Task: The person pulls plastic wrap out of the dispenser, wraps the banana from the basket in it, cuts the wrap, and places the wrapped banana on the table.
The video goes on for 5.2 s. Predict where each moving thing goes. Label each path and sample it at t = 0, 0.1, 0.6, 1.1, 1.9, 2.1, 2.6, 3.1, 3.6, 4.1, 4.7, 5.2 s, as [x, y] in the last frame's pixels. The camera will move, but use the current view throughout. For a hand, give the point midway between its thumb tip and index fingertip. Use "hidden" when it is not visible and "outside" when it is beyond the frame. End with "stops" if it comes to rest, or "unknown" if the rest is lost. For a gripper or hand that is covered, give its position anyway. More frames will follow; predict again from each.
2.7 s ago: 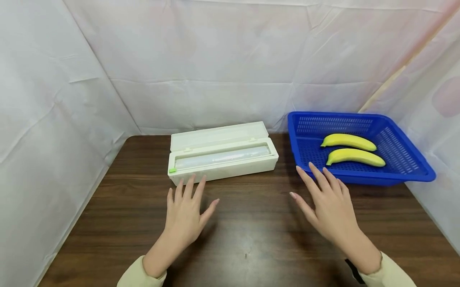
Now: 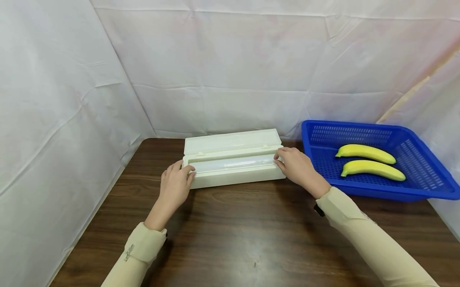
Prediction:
left hand: [193, 173] [192, 173] [193, 171] [198, 171] [202, 171] [202, 171] [198, 170] [194, 169] stops

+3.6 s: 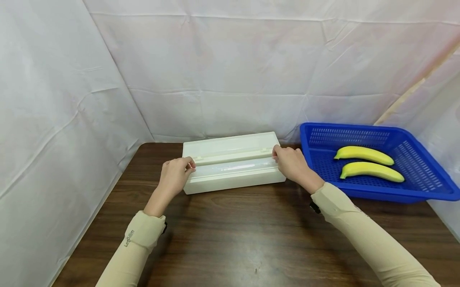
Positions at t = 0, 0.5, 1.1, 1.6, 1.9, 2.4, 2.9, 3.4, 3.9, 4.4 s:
left hand: [193, 170] [193, 171] [192, 172] [192, 171] [192, 170] [191, 169] [191, 168] [190, 166] [187, 165] [184, 163]
right hand: [274, 157] [273, 163] [271, 170] [275, 165] [275, 162] [274, 159] [273, 163] [276, 160] [279, 157] [280, 154]

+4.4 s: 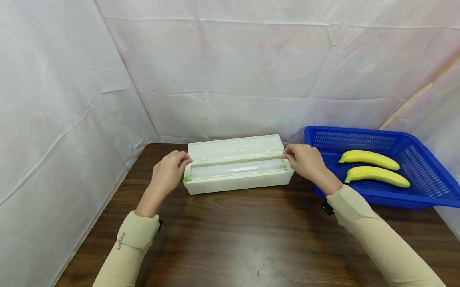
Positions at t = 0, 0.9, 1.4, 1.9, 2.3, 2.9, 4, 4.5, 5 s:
clear plastic wrap: [237, 163] [237, 162] [238, 160] [238, 159] [238, 159] [238, 158] [238, 156] stops
left hand: [188, 163] [188, 163] [188, 160] [187, 159] [187, 158] [185, 157] [184, 153] [183, 151] [181, 148]
right hand: [284, 157] [285, 152] [287, 151] [287, 150] [288, 149] [289, 147] [291, 143] [292, 141] [293, 139]

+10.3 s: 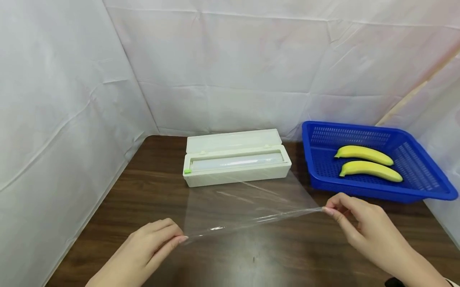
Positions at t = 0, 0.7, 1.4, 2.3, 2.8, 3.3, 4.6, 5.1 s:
clear plastic wrap: [246, 199] [249, 208] [249, 207] [247, 210] [245, 211] [245, 212] [243, 203] [243, 198]
left hand: [182, 246] [197, 250] [205, 246] [209, 241] [194, 164] [192, 165] [192, 159] [191, 156]
right hand: [328, 214] [313, 232] [304, 236] [301, 237] [296, 234] [291, 227] [290, 216] [289, 209]

